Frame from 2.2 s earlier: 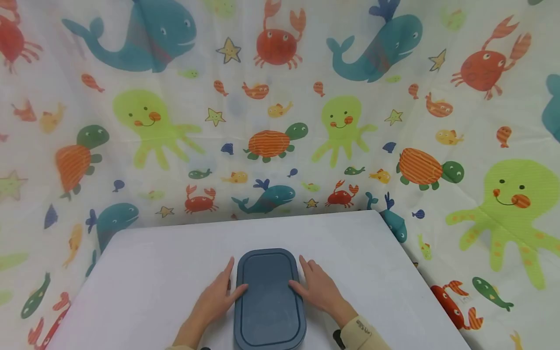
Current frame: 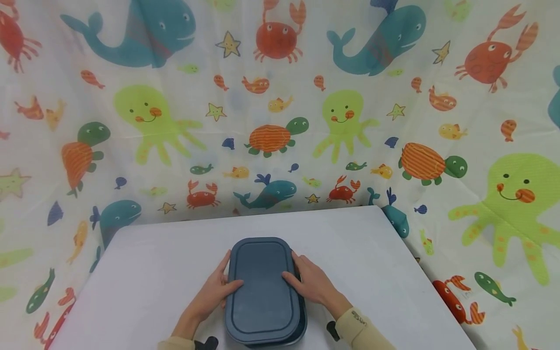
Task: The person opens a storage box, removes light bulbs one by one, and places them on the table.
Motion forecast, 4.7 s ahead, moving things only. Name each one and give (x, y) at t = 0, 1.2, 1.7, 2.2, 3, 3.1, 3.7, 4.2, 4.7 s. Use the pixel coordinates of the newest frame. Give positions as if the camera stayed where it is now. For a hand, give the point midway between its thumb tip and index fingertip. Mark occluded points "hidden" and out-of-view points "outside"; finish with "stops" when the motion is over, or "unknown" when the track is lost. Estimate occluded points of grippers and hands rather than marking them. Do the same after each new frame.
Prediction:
dark blue box lid: (262, 290) (193, 295) (191, 303) stops
left hand: (231, 266) (159, 279) (164, 288) (167, 294) (222, 267) (231, 267) (243, 268) stops
right hand: (283, 263) (308, 257) (307, 259) (306, 259) (302, 259) (301, 259) (290, 259) (282, 260) (276, 264)

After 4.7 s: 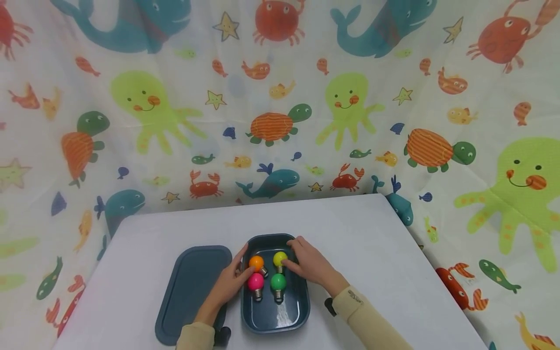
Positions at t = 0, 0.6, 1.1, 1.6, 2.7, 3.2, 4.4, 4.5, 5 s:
yellow light bulb: (280, 261) (280, 261) (278, 260) (278, 259) (313, 241) (315, 249) (319, 250) stops
right hand: (279, 255) (275, 257) (274, 264) (276, 262) (310, 243) (311, 252) (317, 251) (317, 250) (315, 243)

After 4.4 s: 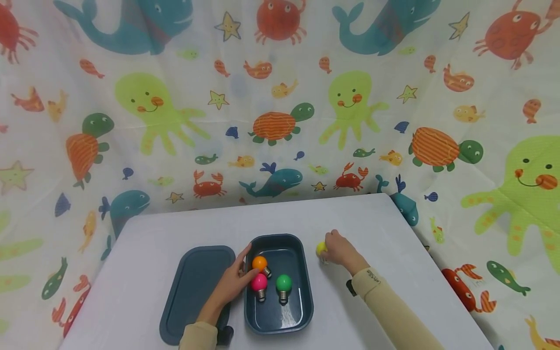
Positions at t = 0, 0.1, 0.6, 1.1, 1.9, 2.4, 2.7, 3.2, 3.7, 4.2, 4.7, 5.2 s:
green light bulb: (283, 286) (283, 286) (283, 286) (283, 286) (283, 286) (283, 286) (283, 285) (283, 285) (283, 283) (285, 266) (296, 247) (321, 232)
right hand: (320, 251) (320, 250) (317, 244) (295, 239) (277, 260) (276, 272) (276, 280) (278, 286) (279, 285) (280, 266) (291, 248) (317, 233)

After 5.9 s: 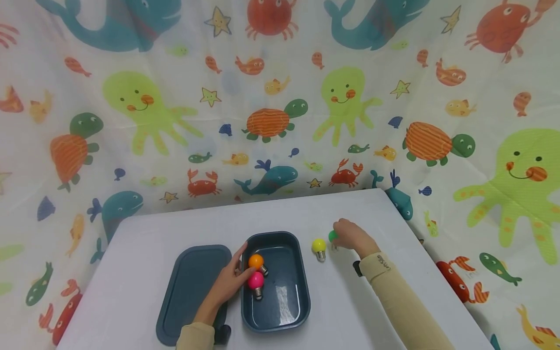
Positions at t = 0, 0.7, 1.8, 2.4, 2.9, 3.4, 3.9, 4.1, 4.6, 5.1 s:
right hand: (332, 242) (331, 249) (330, 241) (301, 225) (276, 231) (264, 243) (254, 257) (254, 261) stops

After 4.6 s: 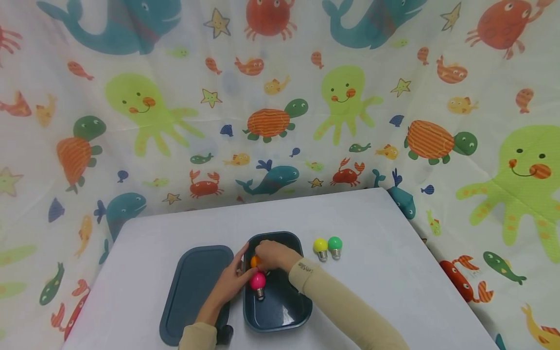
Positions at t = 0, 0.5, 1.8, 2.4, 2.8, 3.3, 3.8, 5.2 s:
orange light bulb: (256, 262) (258, 260) (315, 218) (348, 229) (348, 239) (349, 242) stops
right hand: (254, 267) (255, 263) (310, 221) (346, 231) (346, 243) (346, 246) (346, 243) (276, 248)

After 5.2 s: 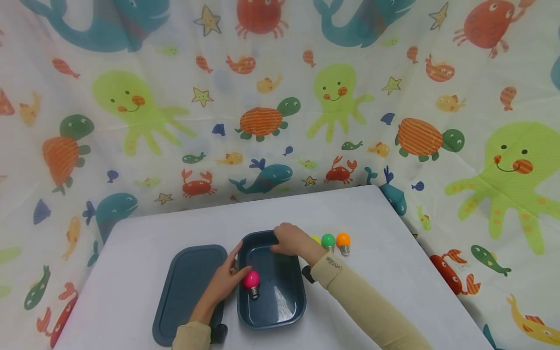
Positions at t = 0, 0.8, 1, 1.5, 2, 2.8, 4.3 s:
pink light bulb: (252, 282) (252, 282) (252, 282) (250, 281) (263, 259) (294, 228) (360, 237)
right hand: (270, 246) (251, 272) (250, 274) (249, 285) (260, 261) (290, 231) (357, 241)

